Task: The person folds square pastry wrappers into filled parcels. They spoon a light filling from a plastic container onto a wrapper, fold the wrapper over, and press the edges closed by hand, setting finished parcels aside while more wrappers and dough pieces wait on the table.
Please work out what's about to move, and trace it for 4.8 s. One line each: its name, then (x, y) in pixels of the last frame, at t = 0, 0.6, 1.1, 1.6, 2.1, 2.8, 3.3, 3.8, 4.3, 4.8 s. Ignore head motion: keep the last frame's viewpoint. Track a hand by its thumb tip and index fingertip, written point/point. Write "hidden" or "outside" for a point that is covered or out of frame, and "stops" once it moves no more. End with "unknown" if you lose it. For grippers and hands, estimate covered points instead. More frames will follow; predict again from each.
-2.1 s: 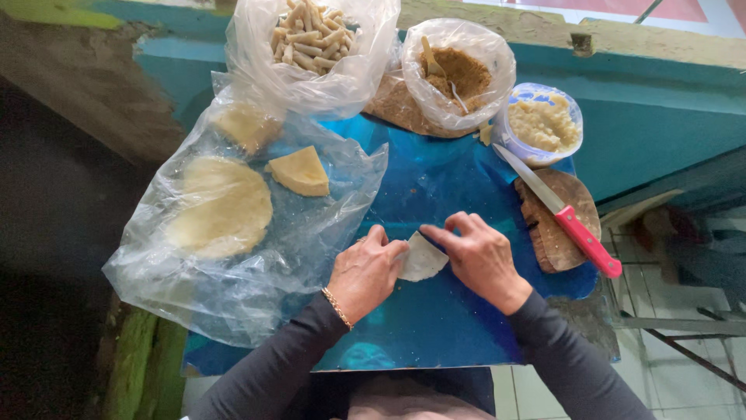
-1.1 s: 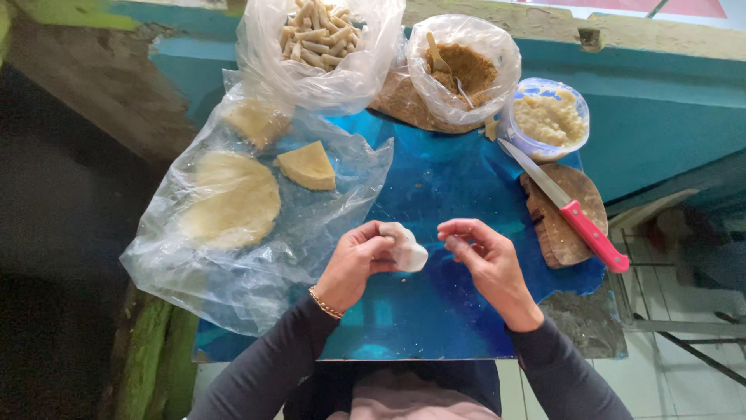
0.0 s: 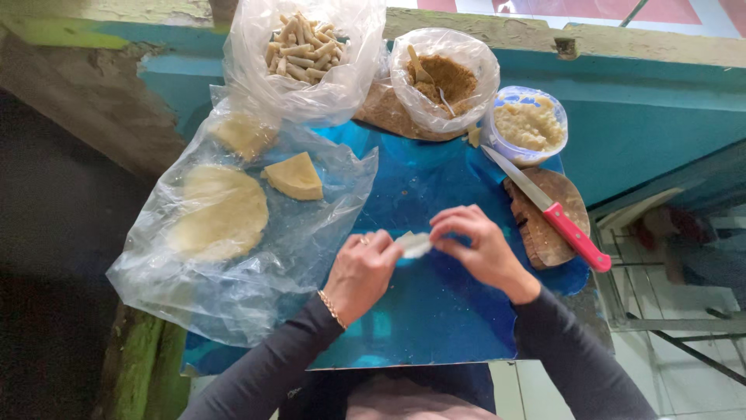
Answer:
thin pastry wrapper: (413, 244) (415, 260) (407, 262) stops
left hand: (393, 259)/(396, 255) (406, 285)/(397, 280) (401, 290)/(391, 278) (380, 270)/(372, 267) (377, 275)/(370, 269) (380, 274)/(373, 272) (383, 285)/(380, 282) (383, 277)/(376, 277) (382, 275)/(376, 275) (378, 267)/(376, 266)
right hand: (438, 243)/(435, 236) (523, 164)/(527, 142) (532, 164)/(531, 153) (517, 182)/(497, 170) (445, 253)/(405, 240) (433, 273)/(433, 265) (493, 166)/(486, 152) (445, 99)/(455, 87) (453, 96)/(454, 95) (470, 92)/(463, 100)

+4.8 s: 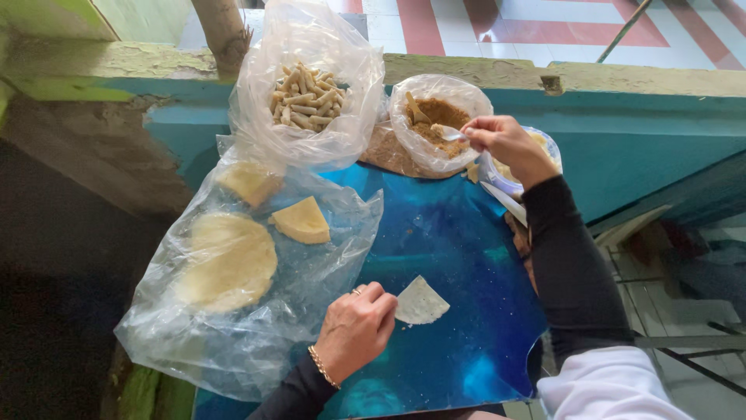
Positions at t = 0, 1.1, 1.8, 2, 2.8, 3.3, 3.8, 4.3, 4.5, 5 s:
small white plastic spoon: (451, 134) (428, 305) (427, 309) (428, 308) (445, 144) stops
left hand: (391, 312)/(388, 311) (404, 316)/(405, 297) (395, 313)/(387, 310) (395, 311)/(389, 310) (407, 326)/(408, 309) (409, 325)/(410, 307) (413, 328)/(412, 320) (413, 303)/(409, 301) stops
right hand: (467, 133)/(461, 140) (469, 323)/(448, 306) (467, 328)/(446, 309) (468, 315)/(452, 302) (439, 313)/(449, 305) (434, 319)/(435, 305) (427, 328)/(425, 307) (425, 306)/(423, 301) stops

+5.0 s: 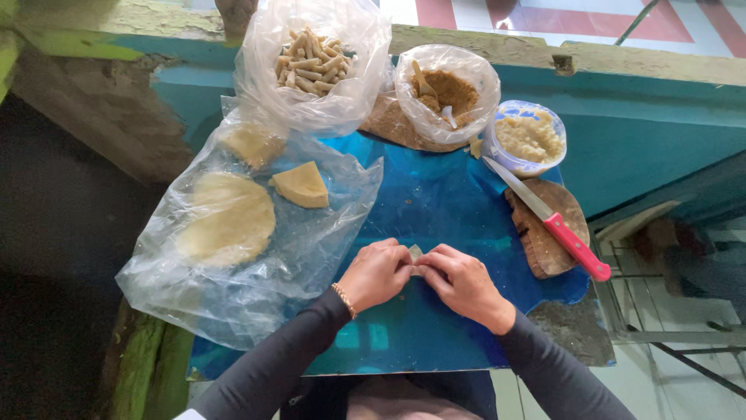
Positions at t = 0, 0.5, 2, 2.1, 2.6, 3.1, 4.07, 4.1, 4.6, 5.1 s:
thin pastry wrapper: (415, 259) (415, 259) (409, 251) (410, 251) (410, 229) hidden hidden hidden (272, 212) (285, 45)
left hand: (410, 267)/(406, 265) (407, 278)/(403, 272) (407, 252)/(401, 244) (406, 257)/(402, 247) (371, 210)/(376, 197) (240, 170)/(234, 161) (240, 172)/(236, 164) (241, 173)/(237, 164) (244, 175)/(241, 165) (233, 172)/(229, 163)
right hand: (420, 272)/(421, 266) (421, 269)/(422, 265) (420, 259)/(418, 252) (423, 254)/(418, 245) (414, 239)/(411, 221) (311, 74)/(304, 62) (315, 59)/(295, 37) (319, 57)/(295, 27) (300, 170)/(286, 160) (306, 71)/(292, 62)

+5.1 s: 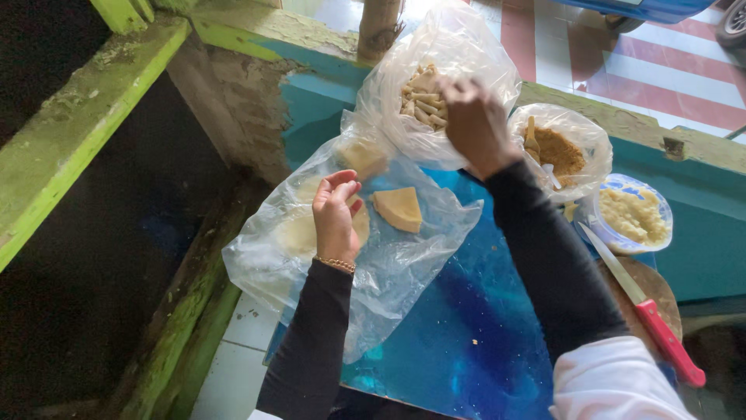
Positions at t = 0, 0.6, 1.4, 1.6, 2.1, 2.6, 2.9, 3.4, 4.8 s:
wedge-shaped stack of wrappers: (399, 209) (399, 210) (403, 196) (401, 193) (401, 206) (395, 203) stops
small stack of wrappers: hidden hidden (419, 205) (422, 203) (516, 222) (500, 253) (493, 262) stops
left hand: (349, 182)/(348, 174) (373, 193)/(368, 180) (405, 205)/(397, 179) (407, 203)/(392, 183) (404, 207)/(396, 182) (491, 267)/(499, 262) (487, 274)/(492, 266) (496, 275)/(496, 262) (491, 272)/(492, 258)
right hand: (442, 109)/(433, 98) (397, 210)/(403, 201) (421, 202)/(422, 193) (429, 199)/(427, 193) (531, 222)/(524, 213) (505, 271)/(507, 261) (507, 274)/(503, 269) (503, 277)/(504, 269) (510, 269)/(504, 267)

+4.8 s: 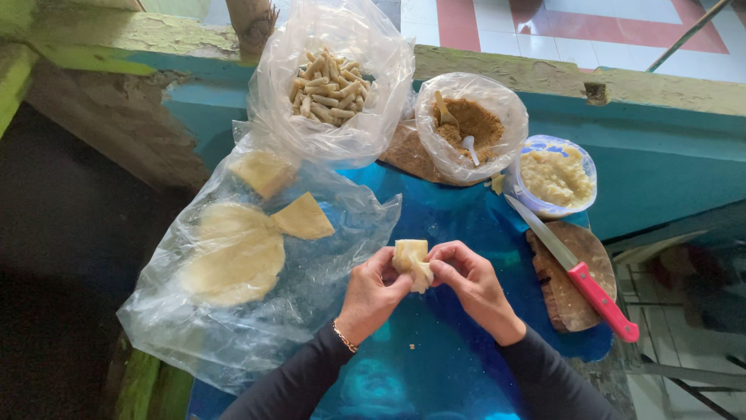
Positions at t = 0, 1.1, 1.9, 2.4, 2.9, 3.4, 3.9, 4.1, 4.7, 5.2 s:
small stack of wrappers: (410, 259) (392, 262) (403, 256) (419, 263) (424, 265) (394, 249) (336, 232) stops
thin pastry wrapper: hidden hidden hidden hidden (444, 270) (464, 259) (440, 265) (423, 272) (425, 278) (467, 258)
left hand: (413, 274)/(414, 258) (381, 268)/(392, 254) (401, 262)/(399, 252) (415, 273)/(419, 263) (424, 281)/(423, 270) (386, 252)/(390, 246) (424, 278)/(426, 267) (414, 272)/(428, 272) (420, 287)/(429, 278) (401, 268)/(409, 263)
right hand: (434, 265)/(429, 263) (455, 246)/(446, 246) (441, 267)/(443, 252) (442, 269)/(439, 263) (453, 268)/(453, 258) (478, 255)/(474, 237) (437, 282)/(446, 253) (433, 286)/(438, 261) (445, 276)/(442, 270) (487, 255)/(477, 250)

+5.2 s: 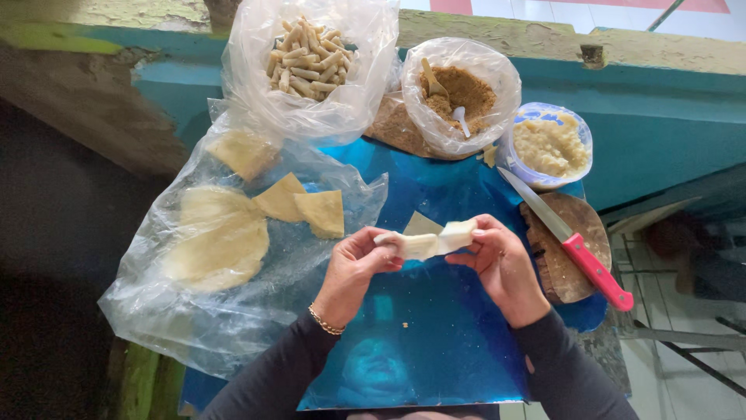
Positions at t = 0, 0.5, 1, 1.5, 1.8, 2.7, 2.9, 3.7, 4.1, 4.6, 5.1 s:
thin pastry wrapper: (408, 245) (417, 259) (442, 283) (439, 266) (443, 264) (402, 258) stops
thin pastry wrapper: (458, 234) (480, 226) (503, 218) (503, 218) (503, 218) (481, 235) (450, 267) (436, 261) (423, 259) stops
left hand: (391, 247)/(399, 242) (404, 257)/(414, 240) (413, 269)/(410, 268) (409, 260)/(403, 244) (408, 264)/(408, 249) (415, 256)/(422, 253) (427, 271)/(432, 250) (423, 261)/(435, 265) (409, 249)/(420, 252) (416, 257)/(429, 259) (414, 253)/(427, 253)
right hand: (479, 230)/(468, 226) (457, 235)/(457, 214) (437, 259)/(435, 250) (433, 252)/(436, 243) (458, 241)/(460, 229) (469, 239)/(473, 230) (460, 253)/(457, 247) (444, 268)/(437, 261) (440, 273)/(439, 260) (439, 270)/(438, 254) (436, 270)/(443, 255)

